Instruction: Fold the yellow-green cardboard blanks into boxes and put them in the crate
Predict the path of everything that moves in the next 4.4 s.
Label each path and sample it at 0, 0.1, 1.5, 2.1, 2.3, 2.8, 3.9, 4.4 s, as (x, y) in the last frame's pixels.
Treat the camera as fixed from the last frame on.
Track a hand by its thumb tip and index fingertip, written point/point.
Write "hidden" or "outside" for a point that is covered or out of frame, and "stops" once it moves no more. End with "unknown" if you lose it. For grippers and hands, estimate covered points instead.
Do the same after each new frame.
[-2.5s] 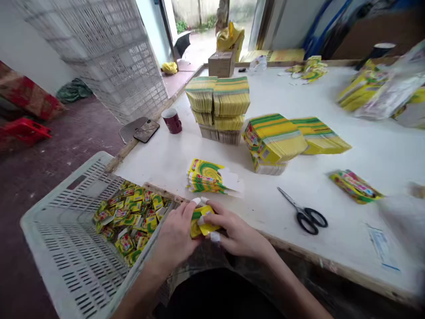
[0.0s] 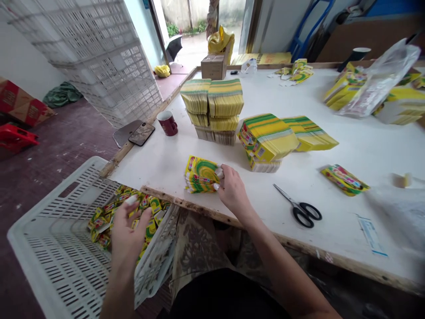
yellow-green cardboard box: (205, 168) (205, 170) (211, 222) (209, 220) (201, 220) (162, 201) hidden hidden
yellow-green cardboard box: hidden hidden (205, 173) (205, 173) (205, 173) (205, 173) (191, 215) (200, 221)
left hand: (149, 210)/(135, 200) (163, 211)/(151, 196) (217, 235)/(205, 205) (206, 231)/(197, 204) (202, 231)/(194, 208) (174, 219)/(169, 199) (179, 218)/(190, 206) (209, 248)/(197, 202)
right hand: (220, 184)/(217, 169) (218, 186)/(217, 169) (218, 214)/(222, 187) (218, 220)/(205, 205) (213, 226)/(202, 209) (207, 218)/(215, 183) (198, 226)/(198, 217) (210, 231)/(197, 230)

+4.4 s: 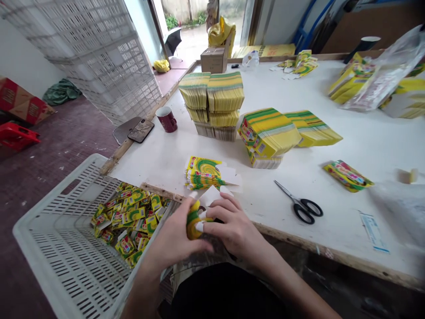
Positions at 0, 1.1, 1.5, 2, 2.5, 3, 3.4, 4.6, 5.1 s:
yellow-green cardboard box: (199, 217) (210, 220) (204, 221) (180, 204) (198, 218) (201, 221) (136, 210) hidden hidden
yellow-green cardboard box: (206, 167) (206, 167) (206, 167) (206, 167) (206, 167) (206, 167) (206, 167) (180, 214) (173, 215)
left hand: (209, 244)/(197, 198) (210, 227)/(201, 201) (211, 232)/(202, 206) (198, 215)/(181, 198) (204, 234)/(200, 209) (204, 233)/(201, 207) (136, 215)/(152, 197) (170, 215)/(171, 193) (152, 215)/(177, 197)
right hand: (210, 227)/(196, 226) (216, 216)/(203, 197) (213, 234)/(205, 226) (208, 216)/(212, 180) (213, 221)/(203, 222) (211, 232)/(201, 223) (212, 194)/(214, 176) (199, 224)/(199, 208) (187, 242)/(193, 206)

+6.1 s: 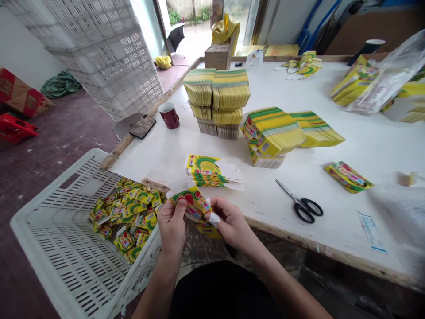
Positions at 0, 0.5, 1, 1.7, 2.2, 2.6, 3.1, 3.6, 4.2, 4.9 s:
yellow-green cardboard box: (193, 206) (201, 214) (214, 214) (203, 208) (204, 209) (207, 211) (210, 214) (208, 207) (177, 216) (129, 231)
yellow-green cardboard box: (205, 164) (205, 164) (205, 164) (205, 164) (205, 164) (205, 164) (205, 164) (205, 164) (205, 164) (181, 208)
left hand: (184, 198)/(185, 196) (208, 239)/(197, 194) (221, 226)/(211, 199) (205, 218)/(197, 196) (206, 221)/(199, 194) (211, 223)/(202, 197) (212, 225)/(204, 199) (212, 219)/(205, 195) (163, 194)/(176, 189) (160, 207)/(186, 196)
right hand: (205, 215)/(205, 213) (217, 217)/(205, 223) (211, 204)/(206, 191) (215, 214)/(202, 201) (209, 220)/(202, 208) (214, 220)/(210, 212) (218, 222)/(212, 216) (218, 209)/(213, 194) (223, 176)/(216, 165) (191, 231)/(194, 208)

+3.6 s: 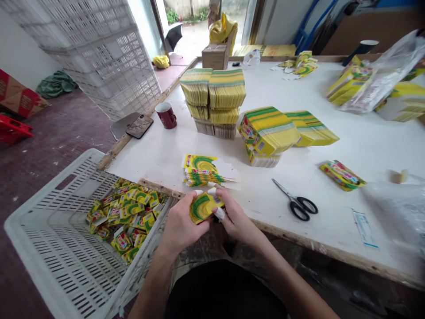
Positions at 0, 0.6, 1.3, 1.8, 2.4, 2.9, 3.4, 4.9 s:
yellow-green cardboard box: (205, 206) (174, 216) (125, 231) stops
yellow-green cardboard box: (201, 165) (201, 164) (177, 207) (193, 200) (213, 193) (200, 206) (212, 212) (209, 208)
left hand: (209, 218)/(201, 195) (160, 195)/(172, 189) (156, 207)/(183, 196) (183, 196)/(192, 190) (159, 204)/(152, 184) (213, 220)/(205, 196) (217, 220)/(204, 194) (203, 217)/(202, 197)
right hand: (214, 209)/(210, 194) (220, 175)/(213, 164) (187, 231)/(190, 208) (197, 215)/(194, 203) (226, 196)/(216, 197) (214, 211)/(204, 207) unknown

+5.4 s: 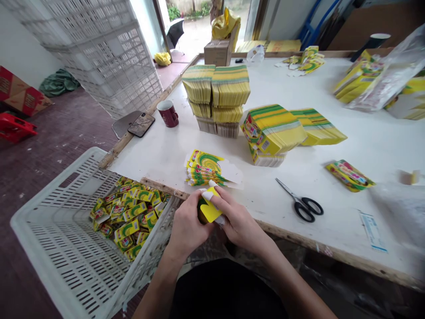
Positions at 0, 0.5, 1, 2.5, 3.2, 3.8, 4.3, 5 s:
yellow-green cardboard box: (209, 207) (209, 207) (208, 208) (209, 211) (201, 203) (202, 204) (205, 205) hidden
left hand: (209, 216)/(205, 192) (211, 218)/(205, 195) (209, 219)/(205, 195) (207, 221)/(208, 197) (196, 200)/(181, 186) (195, 199)/(183, 187) (196, 203)/(187, 194) unknown
right hand: (219, 214)/(204, 193) (218, 217)/(205, 211) (217, 219)/(204, 205) (230, 220)/(210, 213) (224, 212)/(210, 206) (220, 214)/(213, 203) (218, 207)/(219, 182) (225, 178)/(224, 164)

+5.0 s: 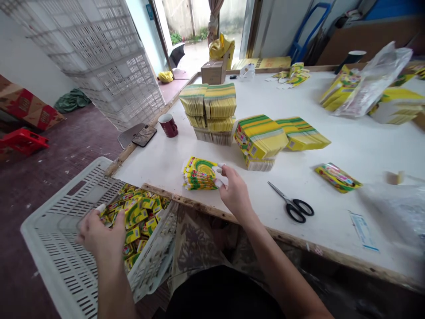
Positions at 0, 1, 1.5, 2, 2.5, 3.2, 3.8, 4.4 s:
yellow-green cardboard box: (205, 169) (158, 223) (163, 229) (183, 220) (187, 218) (198, 208) (206, 207) (197, 206)
right hand: (218, 181)/(217, 169) (177, 248)/(177, 221) (168, 261)/(175, 231) (184, 236)/(184, 222) (195, 221)/(188, 222) (211, 208)/(218, 178) (207, 213)/(199, 191) (210, 214)/(201, 206)

